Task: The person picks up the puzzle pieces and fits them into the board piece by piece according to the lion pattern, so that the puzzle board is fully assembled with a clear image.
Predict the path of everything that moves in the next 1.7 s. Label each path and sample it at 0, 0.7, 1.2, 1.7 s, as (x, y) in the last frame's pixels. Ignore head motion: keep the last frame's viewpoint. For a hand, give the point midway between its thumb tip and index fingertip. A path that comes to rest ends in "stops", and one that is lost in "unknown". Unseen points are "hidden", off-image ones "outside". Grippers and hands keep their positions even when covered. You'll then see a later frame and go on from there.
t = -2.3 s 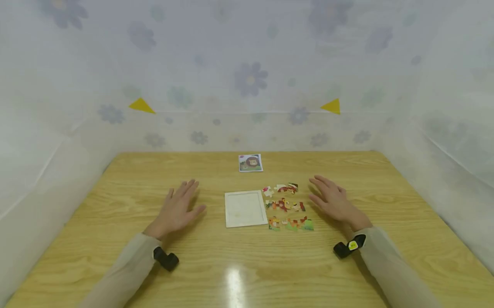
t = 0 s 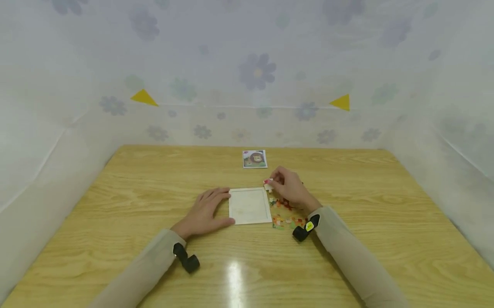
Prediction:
white puzzle piece with pink mark: (268, 185) (254, 190) (245, 193) (237, 196)
right hand: (271, 182) (257, 187) (248, 191) (240, 192)

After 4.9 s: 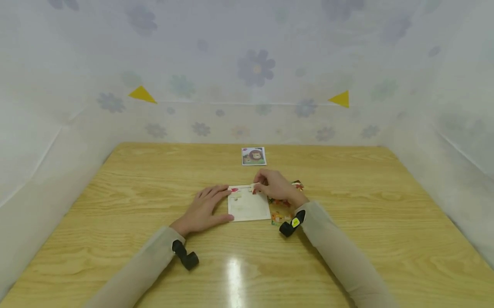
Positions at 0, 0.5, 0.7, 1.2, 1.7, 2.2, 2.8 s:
white puzzle piece with top of mane: (255, 187) (245, 191) stops
right hand: (256, 186) (248, 188) (246, 188) (251, 191) (252, 182) (277, 173) (298, 177)

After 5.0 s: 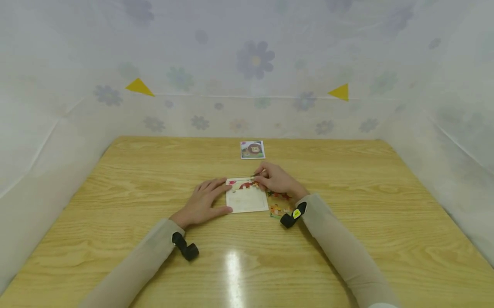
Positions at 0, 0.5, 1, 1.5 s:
right hand: (256, 178) (255, 182) (255, 177) (265, 183)

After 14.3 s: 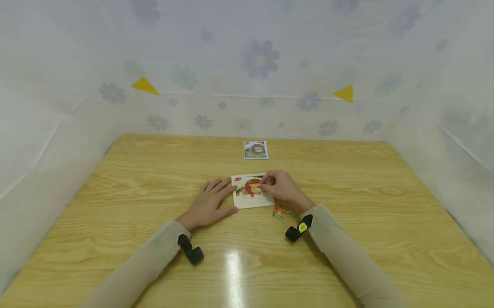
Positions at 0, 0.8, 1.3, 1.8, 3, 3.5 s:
orange and green puzzle piece with lion's hind legs: (278, 211) (278, 211) (278, 211) (278, 210) (261, 195) (245, 197)
right hand: (262, 187) (267, 187) (279, 207) (280, 210) (259, 193) (243, 197)

